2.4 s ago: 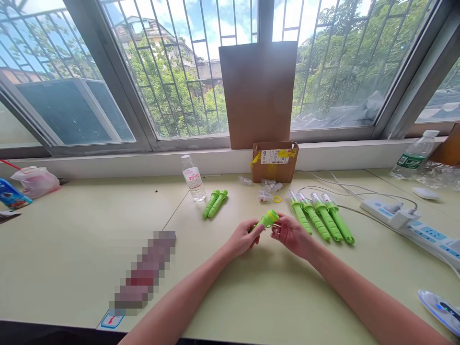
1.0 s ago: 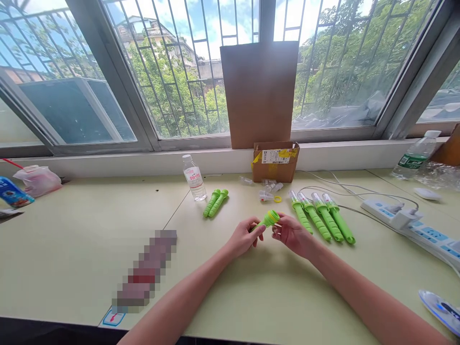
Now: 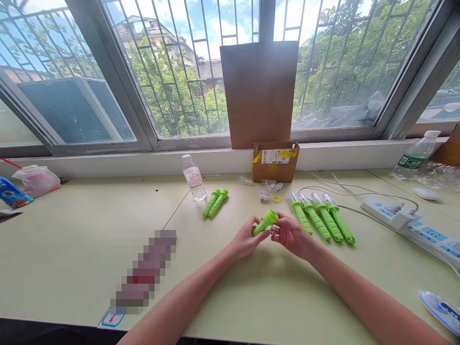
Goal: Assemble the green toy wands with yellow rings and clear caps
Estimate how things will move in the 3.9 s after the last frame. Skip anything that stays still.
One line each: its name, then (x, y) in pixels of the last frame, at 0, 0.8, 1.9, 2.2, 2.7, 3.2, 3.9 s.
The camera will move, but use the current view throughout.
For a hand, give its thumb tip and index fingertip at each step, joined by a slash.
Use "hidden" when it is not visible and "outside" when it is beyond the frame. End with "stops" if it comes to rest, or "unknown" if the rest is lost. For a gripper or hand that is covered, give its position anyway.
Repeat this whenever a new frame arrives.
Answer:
left hand: (271, 231)/(265, 230) (268, 226)/(267, 235) (266, 224)/(262, 229) (264, 222)/(263, 232) (264, 221)/(261, 234) (271, 232)/(259, 230) (267, 228)/(264, 230)

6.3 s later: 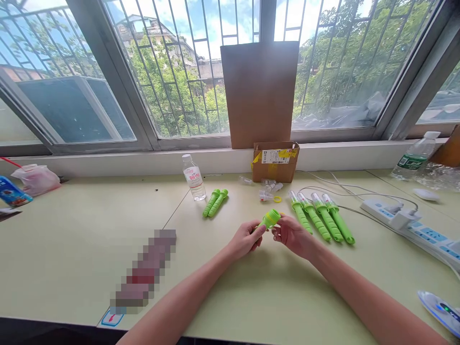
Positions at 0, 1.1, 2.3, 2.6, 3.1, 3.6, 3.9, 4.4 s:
left hand: (266, 227)/(267, 236) (263, 224)/(261, 239) (265, 226)/(265, 232) (264, 224)/(263, 236) (265, 225)/(268, 243) (259, 217)/(263, 236) (265, 228)/(256, 234) (264, 228)/(255, 233)
right hand: (276, 220)/(273, 218) (275, 221)/(271, 217) (274, 222)/(270, 220) (274, 220)/(271, 219) (272, 223)/(269, 224) (279, 212)/(267, 220) (267, 224)/(267, 220) (269, 220)/(267, 220)

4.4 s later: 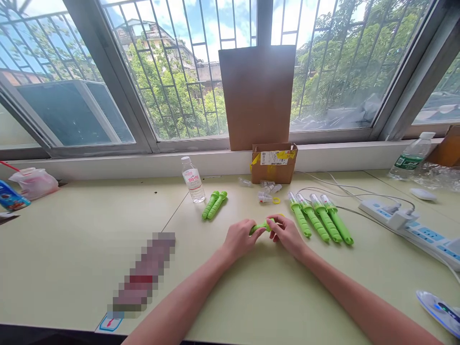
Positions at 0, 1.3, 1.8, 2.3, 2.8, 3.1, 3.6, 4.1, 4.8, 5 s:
green toy wand: (261, 226) (260, 227) (258, 224) (256, 223) (257, 227) (256, 227) (260, 223) (253, 215) stops
yellow ring: hidden (268, 225) (266, 221) (265, 221) (265, 225) (263, 226) (267, 222) (257, 212) stops
small translucent white insert: (265, 198) (270, 205) (278, 209) (273, 220) (274, 223) (275, 224) (276, 218) (266, 202) stops
left hand: (263, 229)/(255, 235) (260, 231)/(252, 233) (258, 227)/(251, 231) (258, 226)/(250, 230) (257, 231)/(250, 231) (256, 232)/(249, 230) (258, 229)/(257, 227) (252, 221)/(252, 221) stops
right hand: (268, 221)/(266, 222) (272, 209)/(264, 204) (278, 211)/(274, 207) (274, 217)/(269, 216) (269, 222)/(266, 221) (268, 222)/(266, 225) (275, 210)/(267, 210) (275, 196)/(269, 192) (271, 198)/(264, 192) (269, 199)/(261, 194)

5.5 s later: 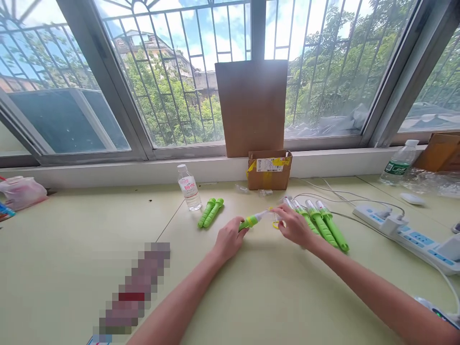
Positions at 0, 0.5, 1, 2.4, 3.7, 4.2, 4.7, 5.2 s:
green toy wand: (248, 223) (254, 234) (256, 240) (259, 233) (260, 234) (263, 237) (260, 240) (264, 239)
yellow ring: (253, 219) (262, 234) (263, 241) (272, 236) (273, 236) stops
small translucent white insert: (261, 215) (272, 233) hidden hidden hidden hidden hidden hidden
clear plastic cap: (273, 215) (277, 234) (276, 246) (282, 240) stops
left hand: (245, 228)/(244, 223) (251, 239)/(253, 234) (250, 240)/(257, 237) (252, 237)/(247, 231) (254, 240)/(251, 233) (255, 240)/(252, 237) (256, 243)/(251, 246) (258, 242)/(256, 239)
right hand: (283, 221)/(271, 212) (282, 237)/(269, 228) (271, 249)/(264, 238) (274, 241)/(272, 234) (275, 242)/(272, 233) (274, 246)/(278, 247) (274, 245)/(271, 239) (274, 248)/(276, 249)

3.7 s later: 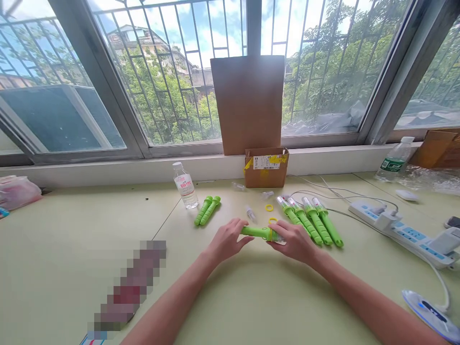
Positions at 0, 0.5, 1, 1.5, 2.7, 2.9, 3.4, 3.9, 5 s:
green toy wand: (257, 232) (259, 235) (257, 238) (260, 237) (254, 244) (257, 243) (257, 242) (260, 244) (258, 230)
left hand: (251, 238)/(248, 231) (251, 238)/(249, 235) (252, 241)/(248, 244) (254, 240)/(252, 237) (246, 251)/(243, 253) (246, 245)/(244, 248) (246, 244)/(245, 244) (244, 239)/(246, 240) (245, 230)/(245, 232)
right hand: (271, 240)/(269, 231) (271, 243)/(275, 244) (271, 243)/(268, 236) (270, 246)/(272, 246) (269, 243)/(266, 239) (265, 250)/(270, 242) (269, 242)/(269, 240) (266, 256)/(276, 255) (274, 236)/(269, 234)

